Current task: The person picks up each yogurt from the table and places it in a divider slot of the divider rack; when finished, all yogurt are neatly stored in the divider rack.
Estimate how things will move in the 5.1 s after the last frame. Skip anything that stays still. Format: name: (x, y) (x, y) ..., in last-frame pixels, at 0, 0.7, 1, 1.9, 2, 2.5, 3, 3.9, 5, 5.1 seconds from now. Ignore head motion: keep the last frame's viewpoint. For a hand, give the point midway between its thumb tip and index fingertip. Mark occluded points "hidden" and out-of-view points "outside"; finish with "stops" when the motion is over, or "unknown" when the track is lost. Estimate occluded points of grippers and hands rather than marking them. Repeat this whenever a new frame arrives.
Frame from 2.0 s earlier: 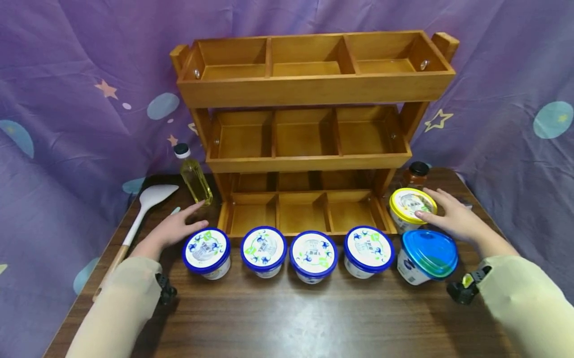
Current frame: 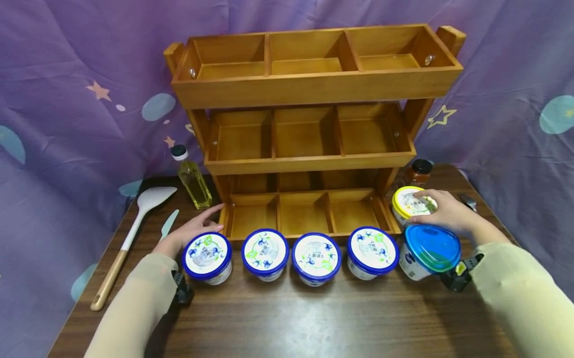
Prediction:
yellow-lidded yogurt cup: (413, 205) (421, 195) (420, 192) (386, 195) (383, 196) (368, 198) (362, 201) stops
right hand: (416, 206) (424, 197) (424, 194) (391, 199) (388, 199) (373, 202) (367, 205) (365, 207) (409, 220) (413, 223)

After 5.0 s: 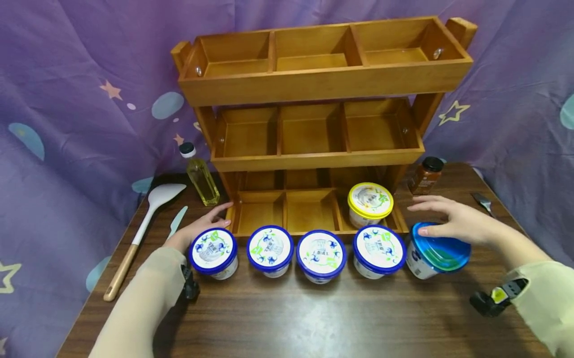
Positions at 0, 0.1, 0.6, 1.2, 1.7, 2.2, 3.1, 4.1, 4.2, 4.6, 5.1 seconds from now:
yogurt cup with triangular blue lid: (438, 250) (438, 250) (438, 250) (438, 250) (431, 249) (431, 246) (435, 234) (421, 197) (413, 195) (379, 196) (348, 199)
right hand: (418, 219) (421, 222) (441, 233) (442, 243) (442, 244) (440, 244) (441, 234) (430, 200) (422, 199) (390, 202) (359, 203)

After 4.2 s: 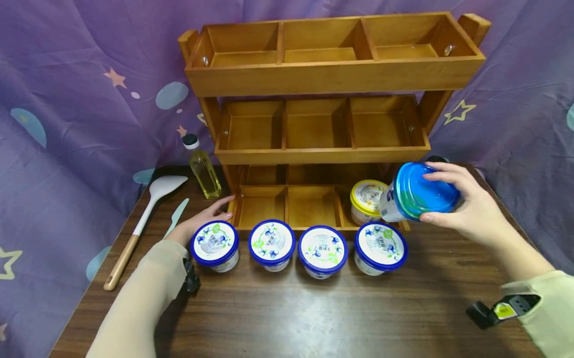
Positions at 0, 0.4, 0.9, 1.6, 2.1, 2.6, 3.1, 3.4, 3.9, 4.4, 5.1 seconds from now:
yogurt cup with triangular blue lid: (422, 193) (387, 193) (354, 196) (334, 199) (329, 200) (318, 203) stops
right hand: (426, 198) (394, 200) (363, 200) (341, 202) (335, 199) (327, 202) (324, 201) (329, 201) (350, 206) (366, 230) (376, 244)

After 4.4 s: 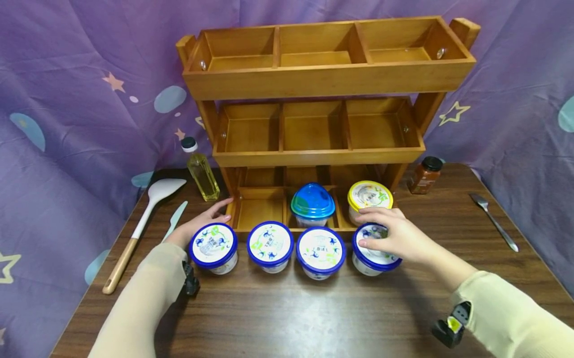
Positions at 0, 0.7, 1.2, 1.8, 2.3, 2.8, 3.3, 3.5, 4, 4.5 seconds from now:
round blue-rimmed yogurt cup: (375, 249) (375, 249) (376, 247) (376, 248) (376, 233) (369, 215) (340, 197) (318, 194) (276, 193) (266, 193)
right hand: (363, 230) (373, 244) (379, 251) (380, 251) (380, 240) (374, 223) (346, 207) (325, 204) (283, 199) (270, 201)

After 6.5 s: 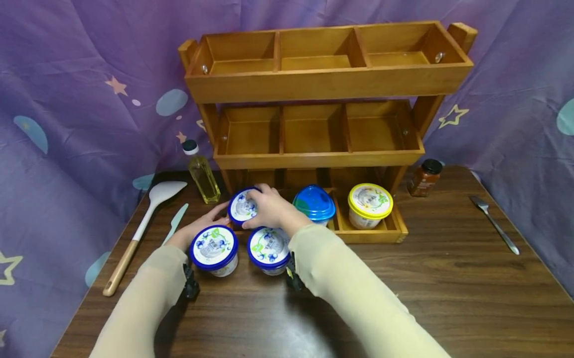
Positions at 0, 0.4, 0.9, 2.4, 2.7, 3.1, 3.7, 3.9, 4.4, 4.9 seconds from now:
round blue-rimmed yogurt cup: (317, 254) (317, 254) (317, 254) (317, 254) (317, 254) (317, 254) (324, 254) (322, 255) (326, 252) (332, 248)
right hand: (253, 210) (258, 208) (259, 207) (301, 217) (316, 234) (331, 250) (329, 260) (327, 261) (331, 260) (339, 254)

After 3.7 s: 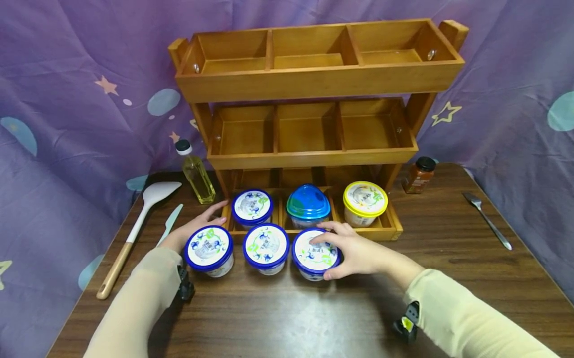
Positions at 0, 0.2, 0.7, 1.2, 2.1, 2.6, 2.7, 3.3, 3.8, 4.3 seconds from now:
round blue-rimmed yogurt cup: (317, 253) (315, 253) (318, 252) (324, 247) (353, 206) (382, 149) (387, 138) (391, 125) (386, 129) (380, 122)
right hand: (324, 259) (323, 260) (326, 258) (333, 253) (361, 214) (388, 162) (393, 152) (398, 138) (392, 143) (388, 135)

